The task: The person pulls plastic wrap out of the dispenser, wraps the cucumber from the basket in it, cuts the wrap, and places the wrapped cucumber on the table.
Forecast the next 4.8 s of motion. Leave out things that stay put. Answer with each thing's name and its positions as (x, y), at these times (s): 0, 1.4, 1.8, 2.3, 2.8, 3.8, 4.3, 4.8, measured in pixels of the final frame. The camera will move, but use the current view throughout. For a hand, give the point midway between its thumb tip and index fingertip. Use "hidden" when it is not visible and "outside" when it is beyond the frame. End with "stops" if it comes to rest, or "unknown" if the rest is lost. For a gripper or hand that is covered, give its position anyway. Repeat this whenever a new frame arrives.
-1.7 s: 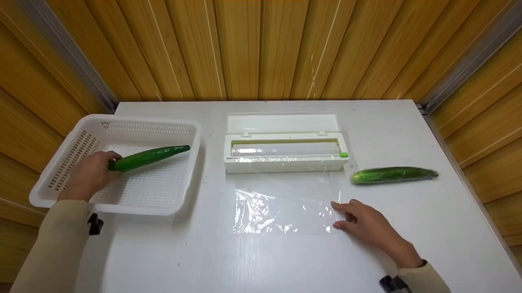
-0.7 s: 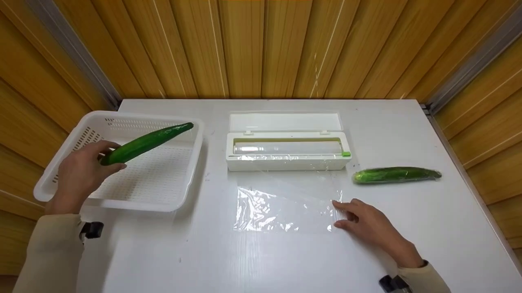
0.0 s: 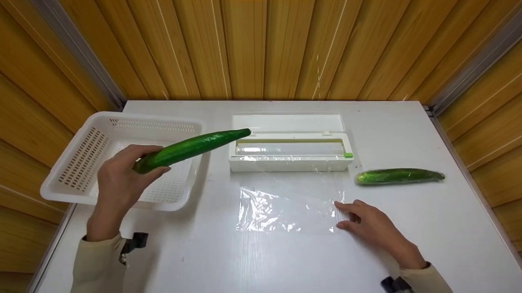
green cucumber: (191, 147) (296, 193) (296, 194) (294, 193) stops
left hand: (168, 161) (273, 197) (277, 198) (274, 195) (253, 220) (239, 229) stops
right hand: (340, 217) (340, 217) (340, 217) (340, 218) (342, 218) (346, 232) stops

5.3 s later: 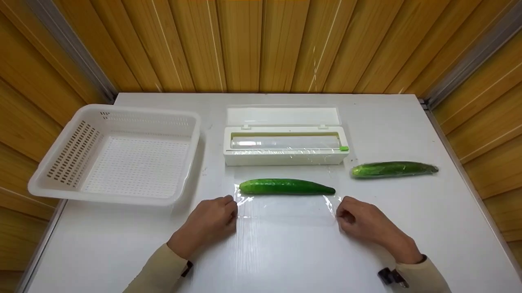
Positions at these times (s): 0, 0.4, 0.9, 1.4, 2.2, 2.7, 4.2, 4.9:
clear plastic wrap sheet: (286, 198) (287, 197) (287, 198) (286, 191) (287, 180) stops
left hand: (235, 217) (235, 214) (235, 216) (234, 207) (239, 177) (240, 175) (250, 188) (252, 187)
right hand: (346, 221) (346, 218) (342, 223) (346, 208) (345, 184) (341, 180) (337, 187) (331, 188)

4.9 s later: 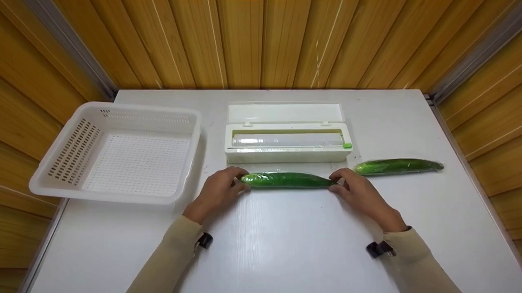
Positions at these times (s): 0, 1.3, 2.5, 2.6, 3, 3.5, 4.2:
clear plastic wrap sheet: (288, 177) (289, 172) (289, 175) (289, 175) (290, 174) (298, 172) (298, 172)
left hand: (253, 184) (256, 177) (253, 184) (254, 184) (254, 182) (260, 173) (288, 162)
right hand: (334, 186) (334, 182) (332, 186) (331, 186) (333, 187) (343, 174) (349, 147)

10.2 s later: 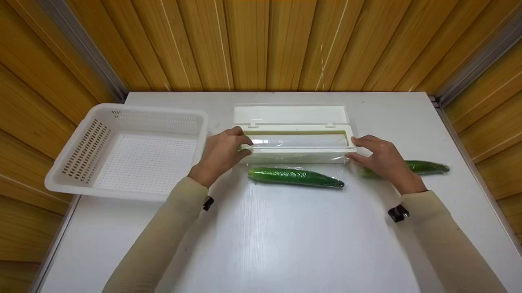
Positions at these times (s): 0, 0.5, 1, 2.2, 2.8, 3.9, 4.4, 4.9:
clear plastic wrap sheet: (295, 169) (295, 169) (298, 167) (297, 177) (296, 180) (295, 184) (291, 183) (289, 184)
left hand: (255, 152) (264, 165) (257, 158) (255, 183) (256, 192) (258, 196) (253, 186) (254, 182)
right hand: (354, 152) (354, 151) (355, 157) (357, 192) (355, 197) (352, 197) (340, 187) (337, 195)

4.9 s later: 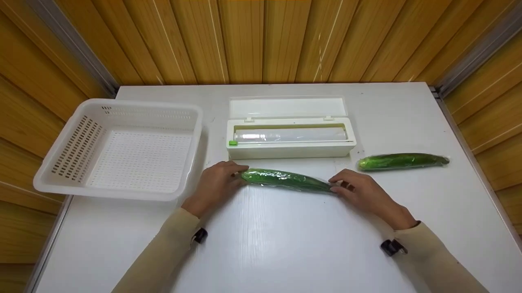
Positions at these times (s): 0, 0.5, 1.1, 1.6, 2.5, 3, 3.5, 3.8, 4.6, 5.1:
right hand: (336, 190) (338, 188) (342, 179) (340, 179) (339, 180) (340, 184) (343, 185) (342, 185) (342, 186) (338, 179)

